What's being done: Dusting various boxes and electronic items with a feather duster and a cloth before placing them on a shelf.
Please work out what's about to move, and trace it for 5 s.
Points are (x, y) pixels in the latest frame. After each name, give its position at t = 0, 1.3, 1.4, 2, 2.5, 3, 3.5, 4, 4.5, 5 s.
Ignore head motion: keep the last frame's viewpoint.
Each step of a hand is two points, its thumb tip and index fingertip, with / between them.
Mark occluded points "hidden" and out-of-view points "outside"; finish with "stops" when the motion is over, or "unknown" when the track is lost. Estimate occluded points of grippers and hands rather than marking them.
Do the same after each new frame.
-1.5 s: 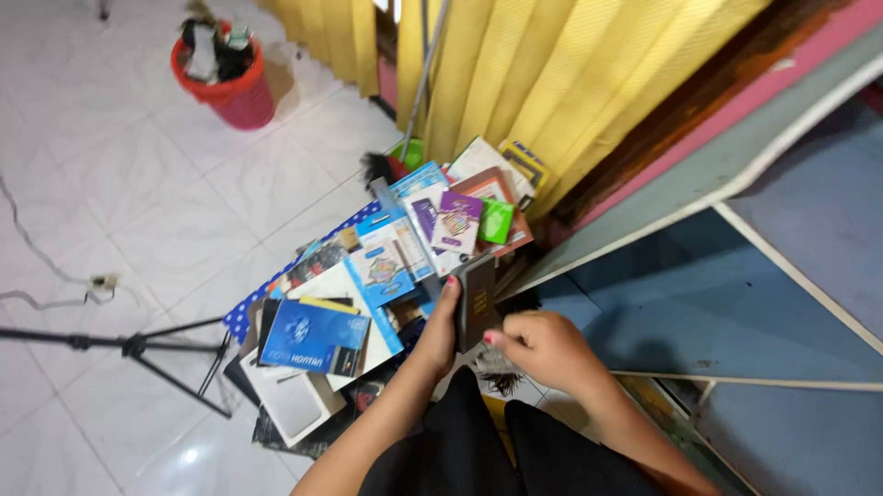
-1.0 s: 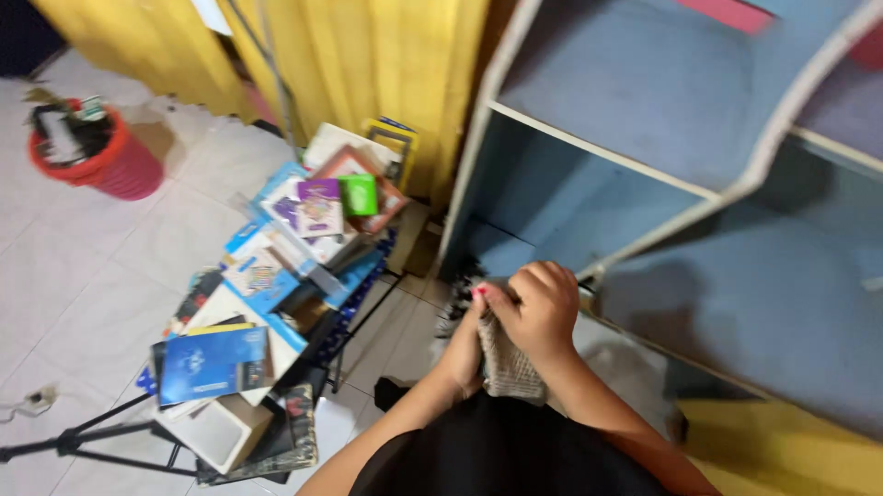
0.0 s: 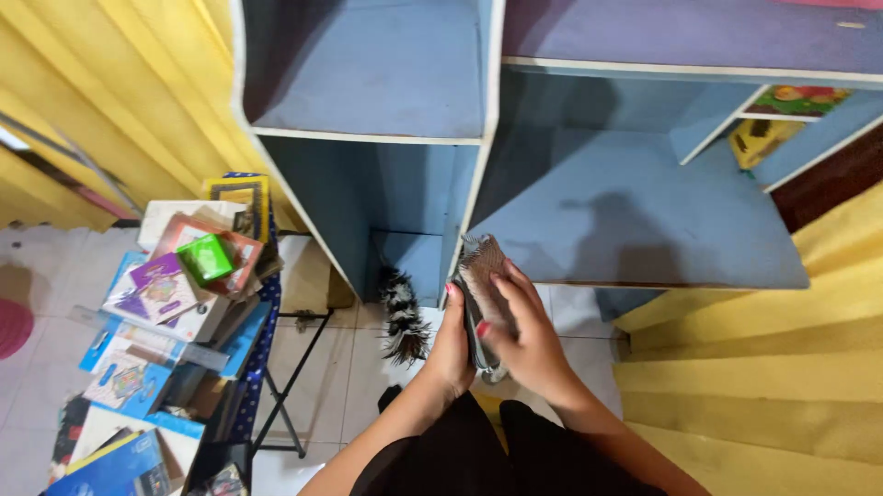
small dark gray book with gold lettering: (476, 328) (445, 307) (451, 309) (435, 273) (436, 271) (440, 299) (410, 274) (445, 274) (484, 264) (726, 327)
beige knitted cloth: (486, 289) (456, 273) (468, 277) (457, 247) (455, 265) (475, 288) (457, 309) (483, 305) (543, 316) (701, 391)
left hand: (445, 284)/(494, 278) (440, 264)/(476, 258) (428, 265)/(474, 261) (429, 265)/(443, 255) (413, 256)/(431, 255) (445, 289)/(440, 275) (391, 253)/(408, 250) (445, 301)/(445, 278) (487, 275)/(491, 252) (685, 336)/(736, 315)
right hand: (479, 318)/(495, 276) (454, 289)/(466, 240) (462, 278)/(491, 235) (463, 286)/(464, 242) (452, 295)/(453, 256) (507, 271)/(490, 254) (466, 290)/(452, 282) (507, 274)/(485, 265) (574, 297)/(568, 282) (749, 349)/(724, 331)

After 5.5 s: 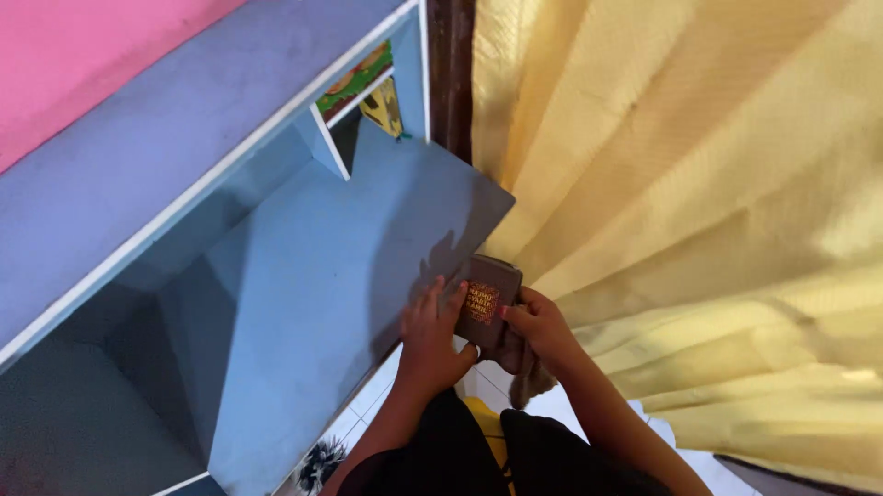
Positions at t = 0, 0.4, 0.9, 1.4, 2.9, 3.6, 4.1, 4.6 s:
small dark gray book with gold lettering: (484, 302) (436, 199) (391, 156) (374, 100) hidden (351, 112) hidden hidden
beige knitted cloth: (526, 369) (465, 284) (439, 224) (448, 141) (420, 170) (352, 308) outside outside
left hand: (470, 348)/(463, 279) (435, 258)/(431, 258) (403, 212)/(384, 209) (399, 149)/(376, 131) (366, 147)/(366, 153) (313, 328)/(311, 325) outside outside
right hand: (504, 308)/(497, 295) (462, 236)/(459, 225) (414, 198)/(422, 192) (382, 136)/(388, 126) (370, 147)/(370, 151) (335, 313)/(304, 318) outside outside

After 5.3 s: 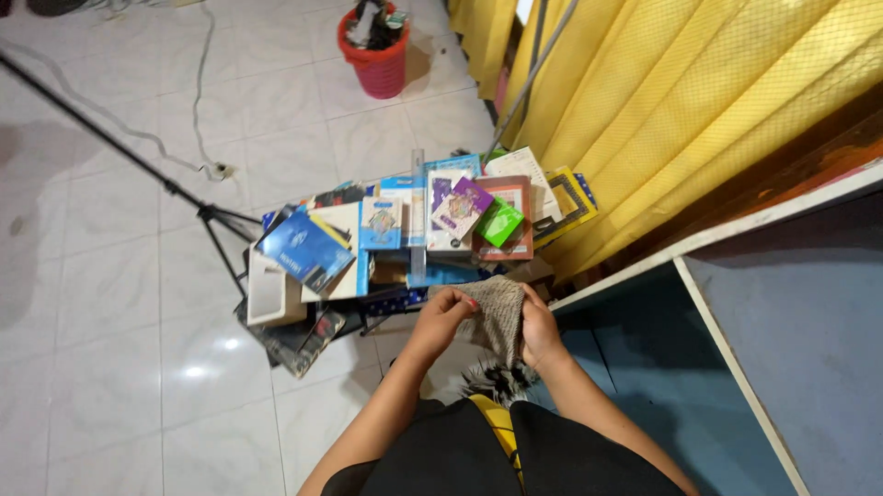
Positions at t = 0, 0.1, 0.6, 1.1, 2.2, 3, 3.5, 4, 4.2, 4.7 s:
beige knitted cloth: (495, 313) (490, 301) (452, 266) (444, 269) (390, 181) (420, 193) (417, 169) (427, 187) (444, 186) (433, 190)
small blue and white patterned book: (381, 223) (381, 223) (388, 209) (379, 206) (375, 217) (413, 212) (407, 214) (411, 218) (405, 196) (405, 161)
left hand: (472, 304)/(473, 305) (460, 286)/(460, 288) (411, 219)/(377, 187) (406, 225)/(375, 188) (372, 178)/(407, 180) (378, 161)/(409, 176) (403, 211)/(409, 200) (406, 217)/(399, 211) (396, 176)/(409, 183) (378, 146)/(413, 150)
right hand: (516, 291)/(502, 282) (507, 282)/(494, 270) (470, 252)/(463, 240) (466, 255)/(461, 244) (339, 226)/(379, 175) (380, 225)/(415, 193) (416, 210)/(420, 167) (415, 220)/(421, 188) (430, 212)/(437, 190) (390, 221)/(414, 193)

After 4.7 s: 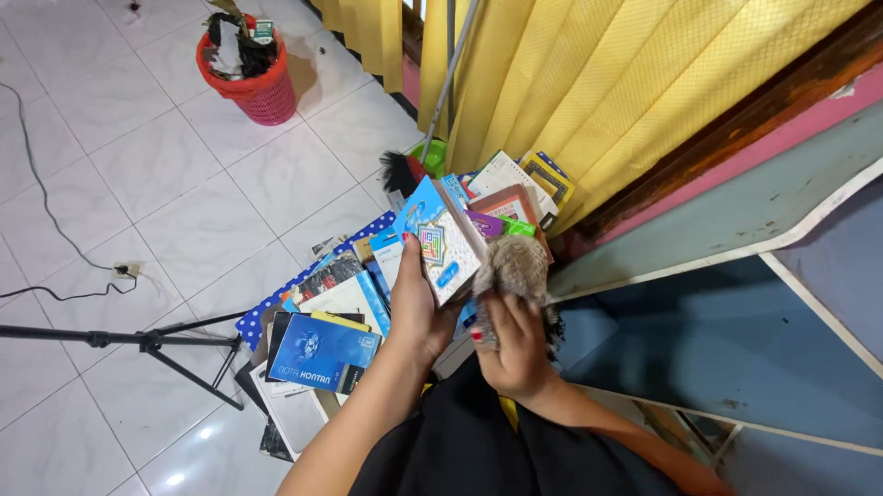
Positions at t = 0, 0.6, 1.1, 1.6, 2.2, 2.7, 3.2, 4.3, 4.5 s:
beige knitted cloth: (512, 276) (488, 313) (484, 312) (559, 405) outside outside outside outside outside
small blue and white patterned book: (440, 241) (393, 260) (456, 300) (581, 361) outside outside outside outside hidden
left hand: (412, 240)/(450, 228) (400, 266)/(432, 272) (456, 294)/(485, 315) (522, 297)/(556, 317) outside outside outside outside outside
right hand: (477, 327)/(491, 287) (496, 347)/(484, 304) (466, 354)/(460, 307) (581, 397)/(552, 384) outside outside outside outside outside

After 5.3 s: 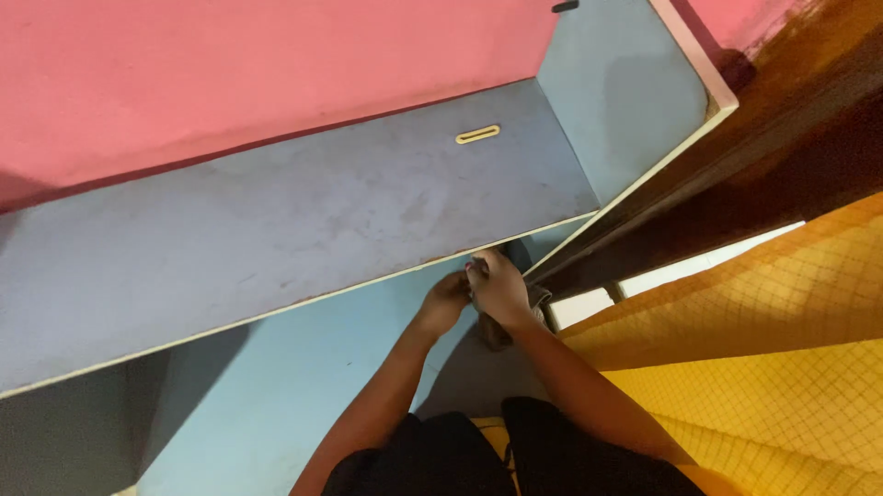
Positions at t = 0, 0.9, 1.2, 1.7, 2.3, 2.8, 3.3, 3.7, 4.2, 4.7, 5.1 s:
beige knitted cloth: (499, 325) outside outside outside outside outside outside outside outside outside outside
left hand: (465, 287)/(478, 271) outside outside outside outside outside outside outside outside outside outside
right hand: (470, 266)/(476, 256) outside outside outside outside outside outside outside outside outside outside

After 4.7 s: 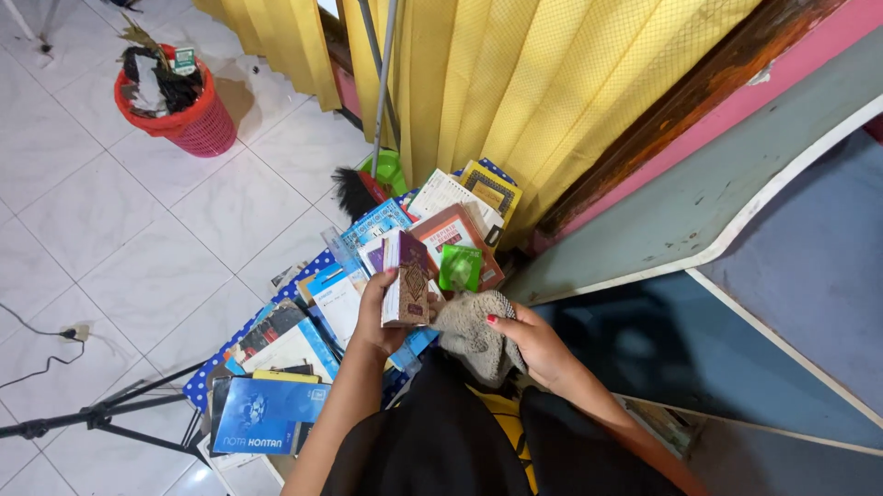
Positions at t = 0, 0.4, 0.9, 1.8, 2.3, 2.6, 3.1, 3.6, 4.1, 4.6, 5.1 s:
beige knitted cloth: (477, 332) (524, 332) (684, 487) outside outside outside outside outside outside (660, 480) outside
small purple and white patterned book: (406, 278) (461, 331) (601, 468) outside (579, 469) outside outside outside (630, 474) (618, 488) outside
left hand: (393, 276)/(422, 267) (447, 288)/(458, 303) (605, 424)/(614, 417) (582, 490)/(620, 478) (572, 459)/(580, 446) outside outside outside (628, 487)/(620, 460) (605, 473)/(604, 456) outside
right hand: (492, 320)/(475, 307) (553, 337)/(539, 318) outside outside outside outside outside outside outside outside outside

